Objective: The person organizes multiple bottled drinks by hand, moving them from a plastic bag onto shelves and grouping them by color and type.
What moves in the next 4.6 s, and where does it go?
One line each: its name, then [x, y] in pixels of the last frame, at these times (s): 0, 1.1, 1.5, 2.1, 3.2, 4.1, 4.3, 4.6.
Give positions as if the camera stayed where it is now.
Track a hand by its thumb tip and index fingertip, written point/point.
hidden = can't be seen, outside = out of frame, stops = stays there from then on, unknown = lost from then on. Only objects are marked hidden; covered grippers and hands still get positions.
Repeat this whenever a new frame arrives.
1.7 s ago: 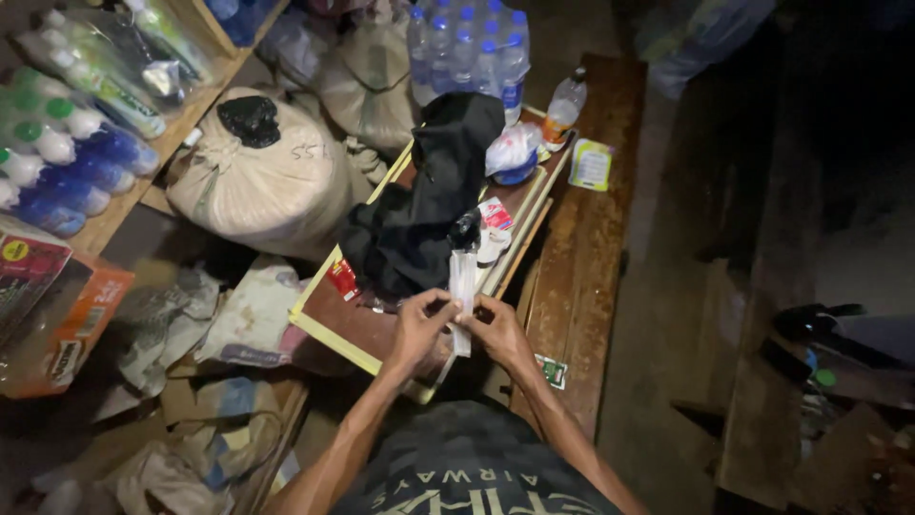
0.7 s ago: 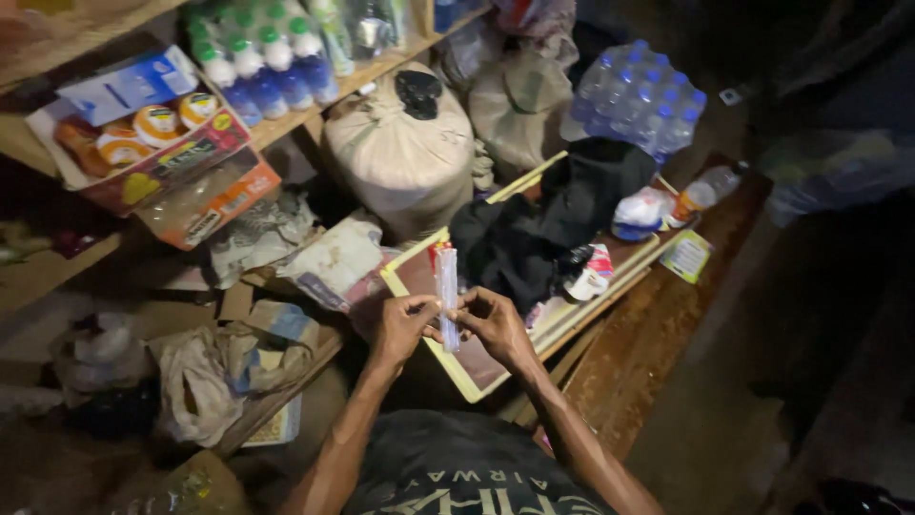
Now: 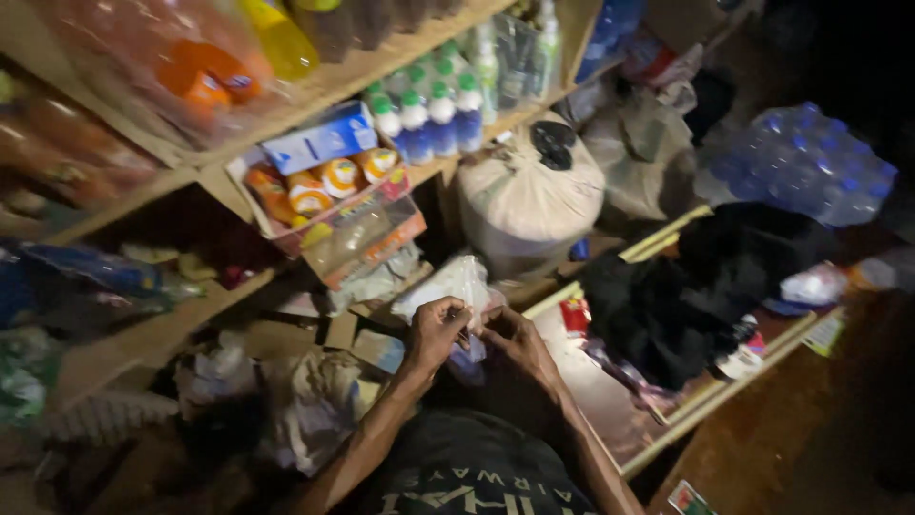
left hand: [470, 311]/[473, 315] [306, 207]/[304, 206] [329, 210]/[324, 192] [578, 414]/[577, 403] [731, 509]/[733, 511] outside outside outside
right hand: [478, 332]/[480, 328] [431, 305]/[427, 307] [490, 337]/[487, 333] [582, 408]/[578, 403] outside outside stops

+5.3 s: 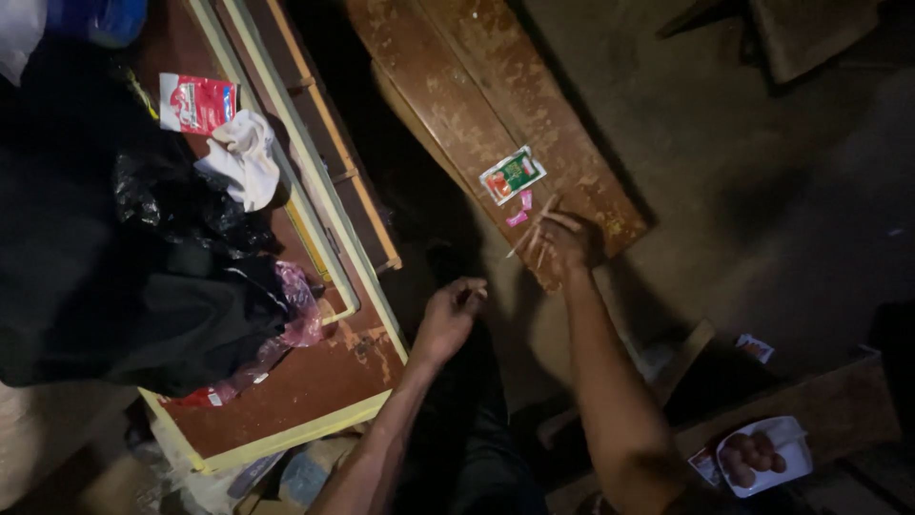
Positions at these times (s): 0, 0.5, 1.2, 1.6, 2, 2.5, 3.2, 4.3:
few loose thin straws: [533, 226] [488, 254] [474, 260] [480, 265] [490, 269] [487, 277] [478, 283] outside
left hand: [479, 293]/[482, 288] [484, 281]/[497, 276] [478, 273]/[489, 285] [483, 279]/[494, 291] [492, 284]/[503, 296] [490, 295]/[501, 303] [480, 299]/[492, 311] outside
right hand: [545, 223]/[545, 214] [518, 250]/[509, 242] [537, 237]/[554, 237] [545, 251]/[547, 241] [528, 248]/[538, 231] [531, 244]/[537, 235] [525, 238]/[527, 242] outside

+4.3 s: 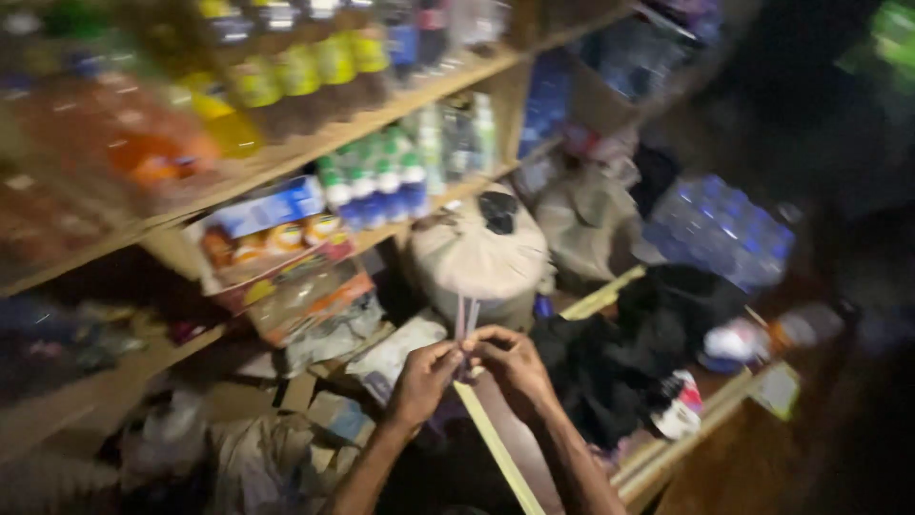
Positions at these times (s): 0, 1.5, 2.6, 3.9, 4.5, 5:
green and white tomato paste sachet: outside outside outside outside [636, 513] [660, 492]
left hand: [459, 355]/[471, 352] [255, 253]/[254, 251] [551, 514]/outside outside outside [687, 488]/[691, 496]
right hand: [473, 346]/[469, 346] [398, 349]/[391, 348] outside outside outside outside

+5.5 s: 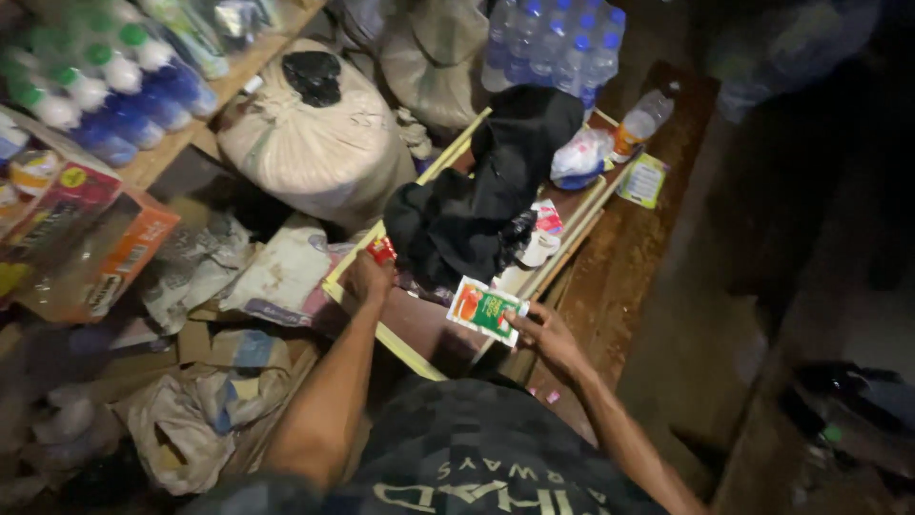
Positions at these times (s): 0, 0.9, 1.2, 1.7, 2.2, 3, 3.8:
green and white tomato paste sachet: [486, 310] [501, 315] [493, 310] [479, 273] [501, 263] [504, 264] [484, 284]
red spice sachet: [382, 250] [385, 253] [377, 254] [430, 264] [486, 264] [499, 268] [480, 287]
left hand: [391, 259]/[374, 256] [383, 266]/[378, 242] [370, 259]/[369, 245] [415, 280]/[413, 271] [488, 277]/[477, 277] [515, 260]/[517, 258] [497, 274]/[494, 270]
right hand: [509, 313]/[503, 315] [521, 316]/[511, 320] [513, 318]/[506, 319] [483, 296]/[488, 284] [506, 293]/[509, 278] [564, 256]/[561, 261] [573, 211]/[576, 212]

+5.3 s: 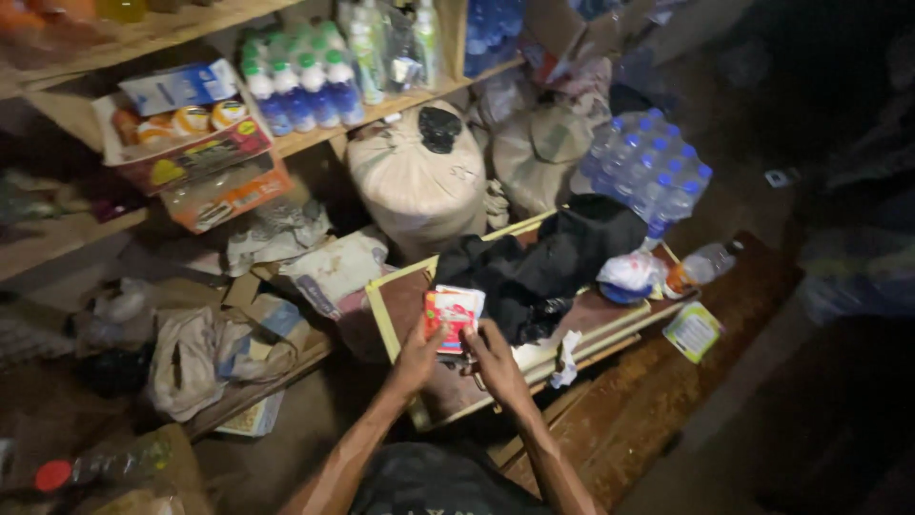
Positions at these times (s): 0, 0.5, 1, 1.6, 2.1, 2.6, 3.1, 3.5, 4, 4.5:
green and white tomato paste sachet: [452, 318] [430, 317] [333, 334] [304, 316] [345, 299] [370, 249] [396, 213] [431, 162] [417, 165] [417, 165]
red spice sachet: [442, 318] [422, 315] [323, 322] [296, 307] [337, 290] [366, 244] [393, 209] [430, 159] [426, 168] [426, 168]
pink and white sachet: [457, 315] [429, 317] [325, 321] [297, 304] [345, 289] [374, 245] [401, 208] [436, 160] [436, 181] [436, 181]
left hand: [444, 324]/[447, 309] [411, 335]/[412, 326] [286, 346]/[298, 340] [243, 326]/[250, 325] [307, 297]/[315, 295] [330, 233]/[333, 236] [369, 190]/[370, 191] [416, 142]/[415, 143] [405, 156]/[396, 141] [333, 230]/[336, 232]
right hand: [467, 328]/[463, 334] [414, 335]/[415, 332] [284, 352]/[291, 347] [256, 328]/[260, 332] [311, 279]/[319, 276] [343, 238]/[346, 239] [381, 217]/[385, 222] [389, 215]/[391, 222] [387, 224]/[390, 228] [371, 230]/[372, 234]

